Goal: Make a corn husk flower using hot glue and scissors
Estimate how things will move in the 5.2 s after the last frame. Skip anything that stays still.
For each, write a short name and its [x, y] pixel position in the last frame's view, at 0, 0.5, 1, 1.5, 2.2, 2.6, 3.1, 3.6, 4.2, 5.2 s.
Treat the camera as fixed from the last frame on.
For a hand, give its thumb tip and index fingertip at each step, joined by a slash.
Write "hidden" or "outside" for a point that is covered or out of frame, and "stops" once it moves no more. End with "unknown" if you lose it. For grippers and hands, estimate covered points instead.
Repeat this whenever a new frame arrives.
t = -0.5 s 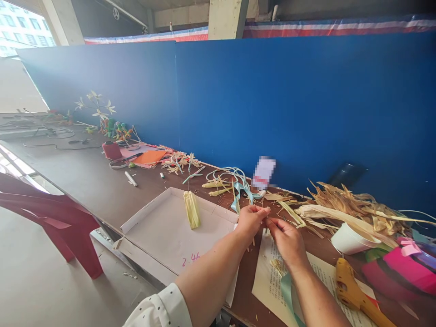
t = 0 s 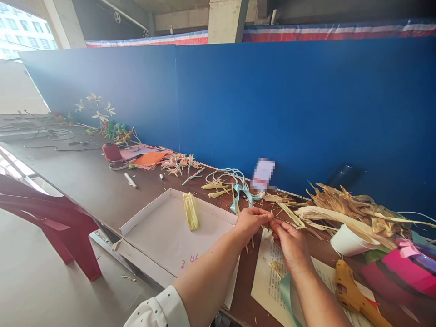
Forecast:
small corn husk piece: [271, 216] [276, 217] [277, 221] [275, 223] [280, 226] [279, 227] [277, 222] [277, 226] [276, 224] [276, 221]
left hand: [275, 213]/[272, 217] [277, 218]/[272, 222] [285, 226]/[279, 228] [281, 233]/[273, 223] [285, 226]/[281, 233] [285, 230]/[278, 234] [284, 228]/[276, 232] [286, 231]/[277, 233] [285, 228]/[274, 230] [286, 228]/[273, 231]
right hand: [272, 220]/[267, 218] [280, 216]/[275, 212] [278, 218]/[277, 220] [277, 219]/[274, 222] [283, 219]/[282, 223] [281, 220]/[280, 225] [290, 215]/[279, 216] [278, 219]/[279, 223] [279, 218]/[275, 218] [286, 214]/[275, 213]

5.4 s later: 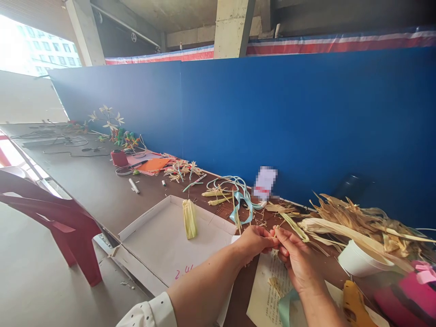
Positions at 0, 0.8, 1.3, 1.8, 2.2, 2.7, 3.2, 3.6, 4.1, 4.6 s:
small corn husk piece: [275, 234] [277, 235] [277, 233] [239, 201] [238, 200] [247, 206] [256, 208] [271, 223] [277, 232] [277, 234]
left hand: [283, 241]/[273, 242] [283, 238]/[277, 243] [280, 234]/[275, 237] [240, 198]/[240, 201] [239, 198]/[239, 202] [250, 202]/[249, 208] [259, 210]/[256, 214] [273, 226]/[269, 229] [278, 236]/[274, 240] [281, 239]/[277, 235]

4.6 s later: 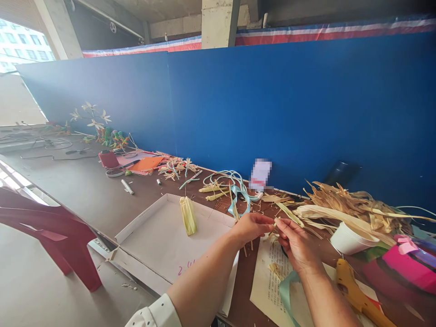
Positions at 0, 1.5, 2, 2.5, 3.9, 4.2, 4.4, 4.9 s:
small corn husk piece: [275, 223] [258, 207] hidden hidden hidden hidden hidden hidden
thin wooden stick: [251, 244] [251, 244] [251, 244] [251, 244] hidden hidden [255, 217] [267, 209]
left hand: [279, 227]/[274, 224] [259, 211]/[258, 209] [253, 211]/[253, 210] [250, 236]/[252, 232] [263, 231]/[262, 228] unknown
right hand: [276, 219]/[277, 222] [274, 221]/[275, 225] [280, 226]/[280, 231] unknown

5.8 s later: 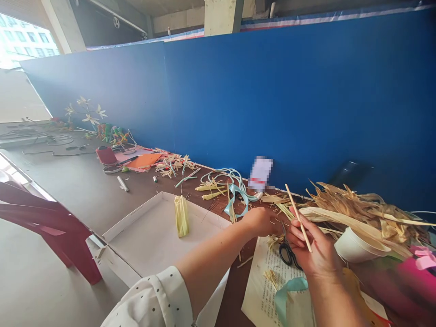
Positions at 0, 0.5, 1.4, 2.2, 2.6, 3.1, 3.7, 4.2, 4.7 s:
thin wooden stick: [298, 218] [320, 219] [272, 213] [291, 206] [294, 206] [277, 207] [264, 207] [262, 209] [271, 208]
left hand: [281, 234]/[280, 223] [270, 216]/[268, 216] [281, 222]/[276, 222] [242, 203]/[246, 193] [270, 221]/[267, 223] [268, 216]/[269, 219] [266, 221]/[268, 223] [265, 213]/[266, 217] [265, 219]/[264, 222]
right hand: [301, 217]/[295, 211] [322, 219]/[316, 207] [270, 229]/[266, 226] [277, 222]/[274, 219] [277, 221]/[276, 218] [280, 219]/[275, 212] [276, 225]/[271, 212] [271, 220]/[271, 208] [278, 220]/[276, 210]

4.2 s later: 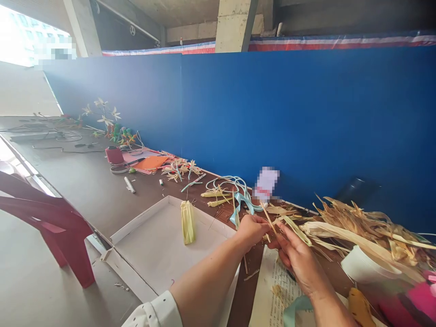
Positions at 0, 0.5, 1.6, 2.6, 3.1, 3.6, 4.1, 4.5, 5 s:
thin wooden stick: [270, 221] [277, 219] [278, 221] [301, 215] [285, 222] [287, 222] [290, 218] [308, 219] [316, 220]
left hand: [272, 225]/[273, 229] [271, 231]/[270, 234] [268, 225]/[265, 234] [268, 254]/[264, 257] [265, 238]/[268, 240] [271, 236]/[272, 239] [285, 237]/[278, 238] [283, 242]/[279, 240] [281, 240]/[279, 234]
right hand: [279, 233]/[278, 220] [285, 232]/[283, 223] [284, 234]/[281, 224] [305, 231]/[305, 226] [285, 237]/[284, 232] [287, 237]/[284, 232] [283, 235]/[280, 233] [291, 232]/[292, 233] [295, 231]/[296, 232]

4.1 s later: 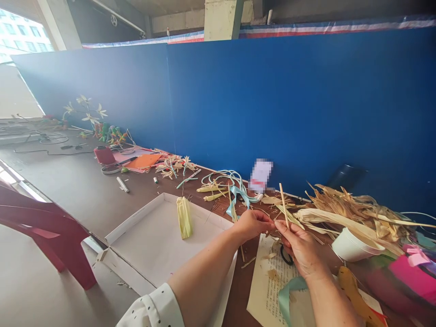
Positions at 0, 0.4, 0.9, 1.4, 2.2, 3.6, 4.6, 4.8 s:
thin wooden stick: [284, 206] [301, 206] [308, 206] [311, 208] [266, 212] [262, 214] [278, 209] [296, 204]
left hand: [280, 225]/[273, 226] [278, 230]/[274, 228] [276, 228]/[274, 223] [277, 229]/[274, 224] [268, 216]/[267, 219] [266, 224]/[266, 225] [266, 229]/[266, 230] [263, 243]/[263, 245]
right hand: [278, 223]/[275, 221] [284, 220]/[286, 221] [288, 219]/[290, 220] [286, 219]/[290, 220] [275, 224]/[273, 211] [273, 225]/[266, 218] [287, 222]/[284, 215] [299, 219]/[301, 212]

